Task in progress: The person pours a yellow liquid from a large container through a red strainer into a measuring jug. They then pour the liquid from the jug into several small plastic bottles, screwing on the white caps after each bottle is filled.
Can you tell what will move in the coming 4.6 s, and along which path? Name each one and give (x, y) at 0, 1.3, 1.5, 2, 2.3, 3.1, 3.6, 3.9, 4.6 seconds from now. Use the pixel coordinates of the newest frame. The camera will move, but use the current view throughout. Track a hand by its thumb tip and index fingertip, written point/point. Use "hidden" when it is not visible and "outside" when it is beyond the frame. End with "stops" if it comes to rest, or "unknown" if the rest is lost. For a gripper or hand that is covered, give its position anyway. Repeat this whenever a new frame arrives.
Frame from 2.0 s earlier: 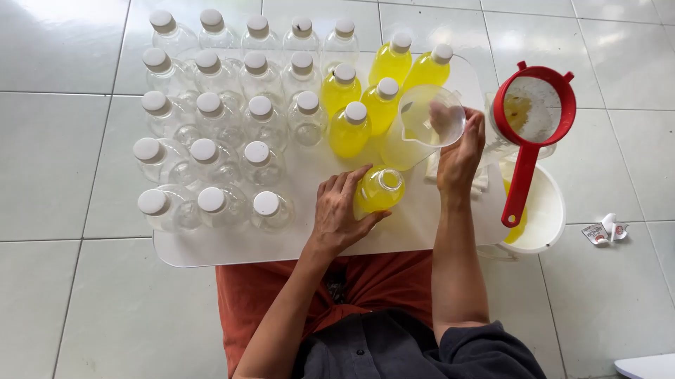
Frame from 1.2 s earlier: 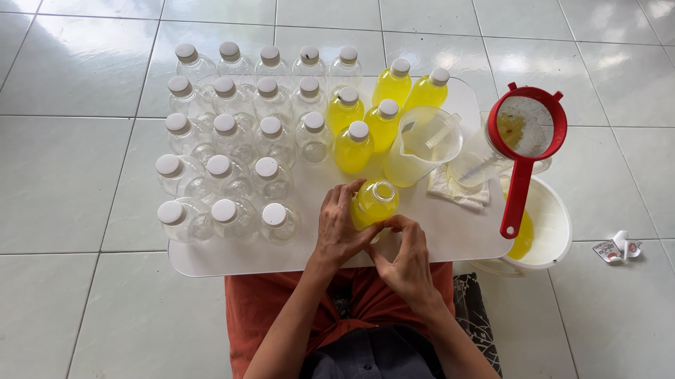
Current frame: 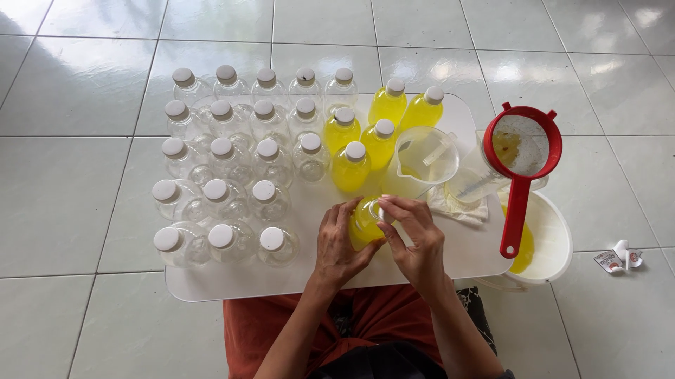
white bottle cap: (382, 214) (382, 206) (379, 208) (381, 208) (383, 206) (382, 205) (379, 205) (380, 207) (362, 206)
left hand: (386, 235)/(362, 199) (386, 236)/(364, 198) (388, 237)/(364, 198) (389, 238)/(366, 198) (388, 237)/(365, 197) (386, 235)/(364, 198) (384, 235)/(363, 199) (383, 235)/(359, 203) (377, 225)/(345, 197)
right hand: (377, 222)/(378, 202) (367, 213)/(373, 193) (378, 217)/(365, 204) (380, 217)/(371, 201) (368, 216)/(379, 194) (367, 212)/(382, 199) (370, 211)/(377, 197) (359, 204)/(386, 200) (354, 211)/(361, 193)

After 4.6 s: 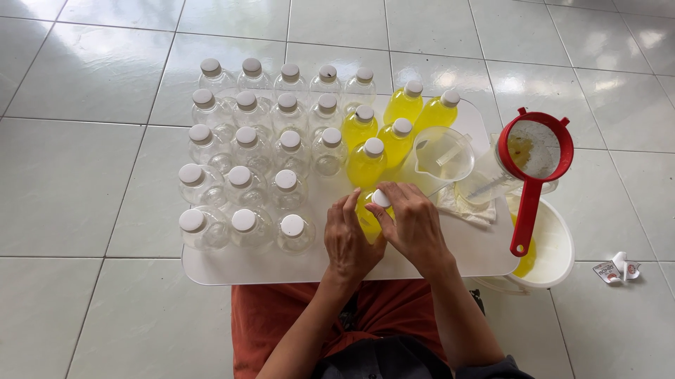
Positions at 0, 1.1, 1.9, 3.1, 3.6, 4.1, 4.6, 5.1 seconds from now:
plastic bottle of yellow liquid: (371, 213) (337, 195) (334, 180) stops
white bottle cap: (381, 198) (339, 181) (337, 165) stops
empty clear bottle with white cap: (329, 152) (329, 152) (324, 147) (403, 216) (374, 222) (356, 217) stops
left hand: (389, 220)/(360, 191) (376, 224)/(370, 221) (376, 219)/(372, 211) (411, 249)/(366, 193) (391, 228)/(366, 197) (385, 220)/(343, 192) (387, 224)/(338, 199) (384, 223)/(357, 201)
right hand: (369, 205)/(376, 187) (333, 182)/(333, 160) (327, 147)/(319, 128) (402, 218)/(399, 197) (365, 215)/(375, 193) (343, 207)/(355, 189) (509, 209)/(530, 196) (516, 226)/(532, 215)

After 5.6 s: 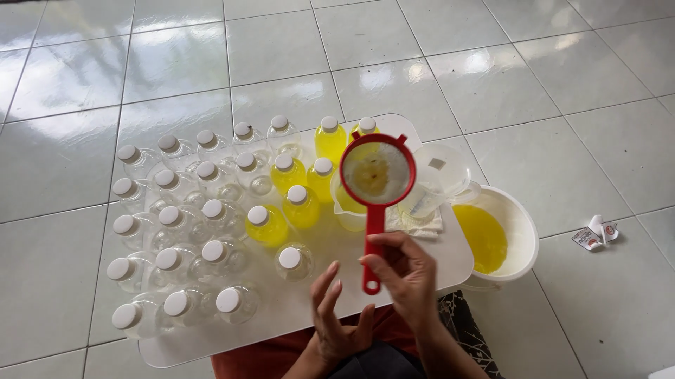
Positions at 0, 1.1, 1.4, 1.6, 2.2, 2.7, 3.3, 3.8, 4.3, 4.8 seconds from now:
red strainer: (378, 176) (351, 174) stops
tall clear measuring jug: (435, 181) (427, 174) (492, 162) (479, 193) (475, 223) (462, 210) (507, 192) (477, 208) (494, 202) (536, 168)
left hand: (371, 302)/(340, 282) (428, 242)/(415, 221) (425, 239)/(412, 219) (426, 235)/(415, 217) (404, 224)/(406, 214) (408, 228)/(412, 218) (410, 226)/(412, 217) (413, 230)/(414, 215) (414, 257)/(419, 242) (360, 238)/(314, 186)
right hand: (364, 263)/(370, 242) (471, 174)/(451, 189) (535, 184)/(512, 193) (495, 205)/(491, 216) (449, 227)/(454, 231) (472, 215)/(474, 229) (550, 210)/(535, 225) (509, 216)/(495, 224) (532, 216)/(521, 225) (617, 183)/(599, 194)

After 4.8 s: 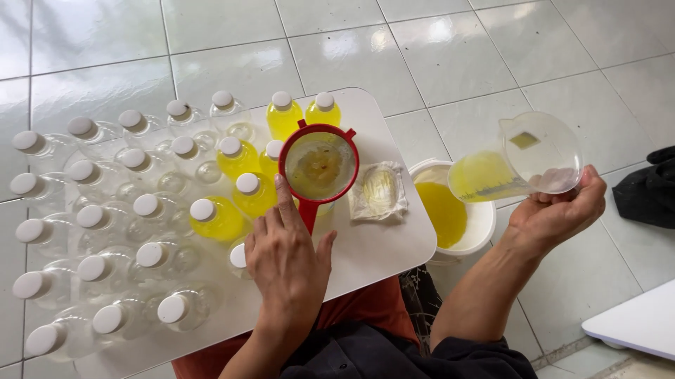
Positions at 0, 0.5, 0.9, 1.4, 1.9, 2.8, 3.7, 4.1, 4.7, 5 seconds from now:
red strainer: (317, 168) (324, 175) (328, 178) (326, 174) stops
tall clear measuring jug: (516, 159) (477, 145) (440, 150) (410, 142) (394, 147) (384, 154) stops
left hand: (328, 235)/(275, 179) (294, 221)/(279, 185) (299, 217)/(284, 177) (288, 210)/(284, 165) (288, 209)/(287, 164) stops
right hand: (595, 178)/(576, 188) (559, 115)/(551, 120) (503, 114)/(509, 134) (463, 96)/(451, 115) (439, 96)/(439, 137) (420, 101)/(435, 149) (417, 102)/(434, 149) stops

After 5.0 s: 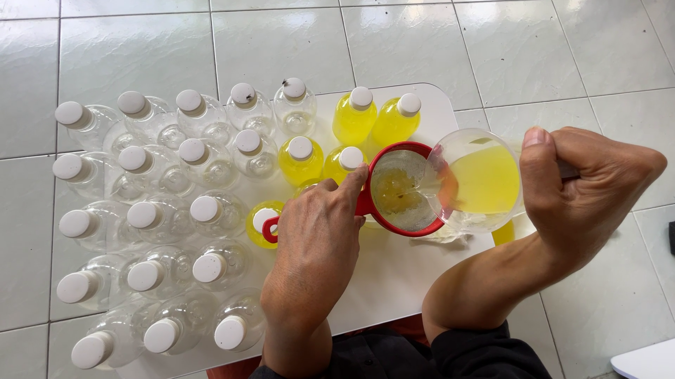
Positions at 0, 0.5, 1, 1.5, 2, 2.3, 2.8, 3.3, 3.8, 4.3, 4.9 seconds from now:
right hand: (538, 128)/(551, 190) (536, 129)/(552, 192) (532, 132)/(552, 195) (531, 134)/(548, 194) (528, 136)/(549, 198) (527, 137)/(549, 199) (520, 139)/(548, 199) (519, 139)/(548, 199) (517, 139)/(549, 199) (515, 141)/(549, 202) (509, 140)/(540, 197)

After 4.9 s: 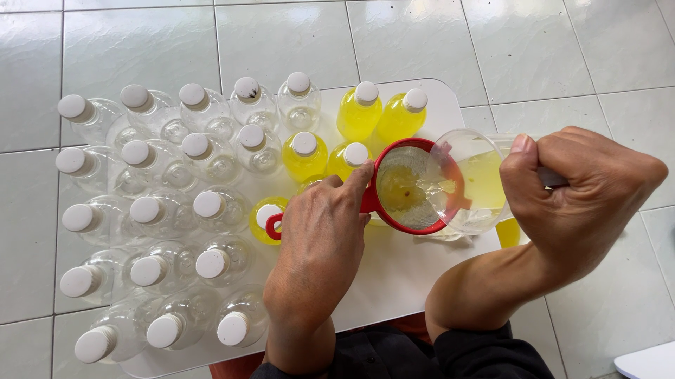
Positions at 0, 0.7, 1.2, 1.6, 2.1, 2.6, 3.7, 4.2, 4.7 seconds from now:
red strainer: (412, 186) (413, 187) (414, 186) (414, 187) (413, 187) (415, 187) (429, 173) (415, 189) (409, 188)
tall clear measuring jug: (481, 180) (481, 179) (480, 179) (479, 177) (480, 174) (486, 164) (545, 136) (547, 147) (573, 175)
left hand: (356, 221)/(365, 165) (356, 220)/(365, 164) (358, 222)/(367, 165) (358, 221)/(367, 164) (357, 222)/(366, 166) (359, 222)/(367, 167) (370, 213)/(375, 148) (362, 217)/(367, 165) (359, 223)/(363, 157)
right hand: (520, 137)/(552, 196) (515, 138)/(536, 189) (511, 143)/(539, 197) (506, 144)/(538, 200) (497, 147)/(522, 196) (482, 149)/(506, 201) outside/(621, 172) outside/(634, 202) outside/(638, 220)

